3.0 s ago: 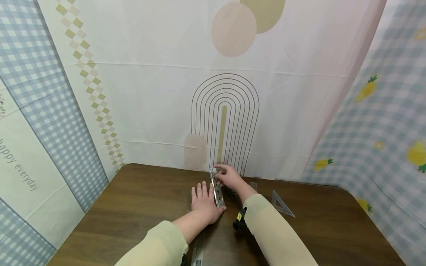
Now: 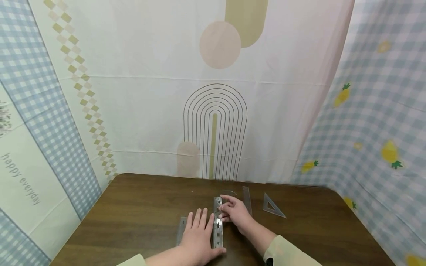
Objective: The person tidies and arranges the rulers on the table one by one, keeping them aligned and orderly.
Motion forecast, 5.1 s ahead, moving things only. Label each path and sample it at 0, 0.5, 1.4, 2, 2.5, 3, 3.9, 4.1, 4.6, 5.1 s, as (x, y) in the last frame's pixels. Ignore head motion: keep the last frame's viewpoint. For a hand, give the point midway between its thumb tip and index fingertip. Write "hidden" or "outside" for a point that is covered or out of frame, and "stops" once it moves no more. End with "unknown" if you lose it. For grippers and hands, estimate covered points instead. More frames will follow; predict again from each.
stencil ruler with cut-out shapes: (218, 222) (218, 236) (214, 248) (211, 249) (210, 249) (208, 247) (208, 247) (208, 247) (208, 240) (208, 240)
left hand: (222, 231) (218, 245) (211, 251) stops
right hand: (223, 200) (218, 212) (215, 220) (212, 221) (211, 224) (211, 224) (213, 224) (213, 224) (214, 220) (220, 217)

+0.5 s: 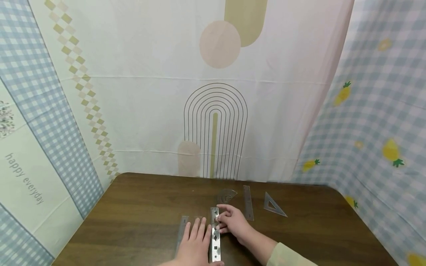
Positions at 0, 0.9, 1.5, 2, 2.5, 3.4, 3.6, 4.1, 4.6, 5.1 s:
stencil ruler with cut-out shapes: (216, 234) (212, 246) (209, 247) (209, 247) (207, 245) (207, 245) (207, 245) (206, 238) stops
left hand: (219, 243) (212, 250) stops
right hand: (219, 211) (216, 219) (213, 220) (212, 223) (212, 223) (213, 223) (213, 223) (215, 219) (221, 216) (232, 211)

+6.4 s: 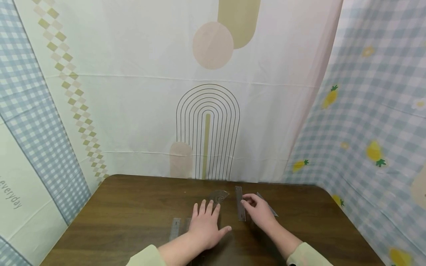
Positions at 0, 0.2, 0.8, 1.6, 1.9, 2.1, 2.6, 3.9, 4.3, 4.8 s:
left hand: (227, 215) (228, 214) (237, 211) (242, 213) unknown
right hand: (243, 199) (243, 197) (245, 194) (242, 188) (241, 188) (241, 189) (241, 189) (242, 187) (243, 183) (245, 182)

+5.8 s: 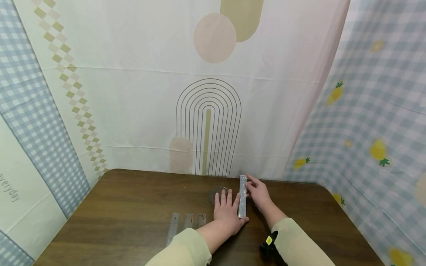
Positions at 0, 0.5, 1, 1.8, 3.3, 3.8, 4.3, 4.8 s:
clear straight ruler: (242, 197) (241, 199) (238, 207) (229, 219) (218, 243) stops
right hand: (247, 178) (246, 181) (242, 187) (233, 197) (219, 216) stops

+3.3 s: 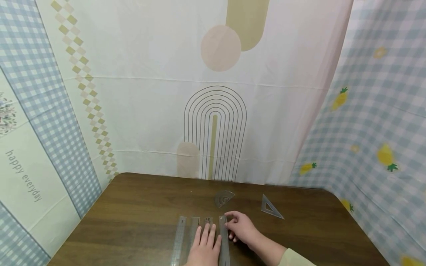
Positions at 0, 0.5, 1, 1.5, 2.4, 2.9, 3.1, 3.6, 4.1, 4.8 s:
clear straight ruler: (224, 242) (221, 242) (221, 243) (222, 240) (221, 240) (221, 233) stops
right hand: (225, 219) (223, 221) (223, 222) (224, 222) (224, 222) (224, 219) (227, 214) (237, 207) (248, 205) (264, 202)

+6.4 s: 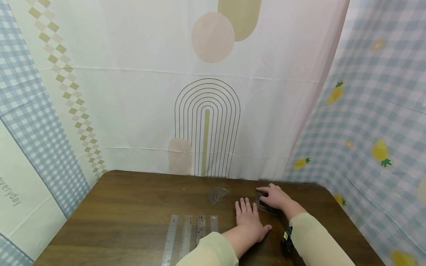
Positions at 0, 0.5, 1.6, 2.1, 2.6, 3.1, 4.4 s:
clear triangle set square: (263, 204) (261, 205) (259, 205) (258, 204) (258, 204) (257, 204) (249, 216)
right hand: (260, 193) (260, 195) (264, 195) (264, 192) (265, 191) (264, 190) (259, 202)

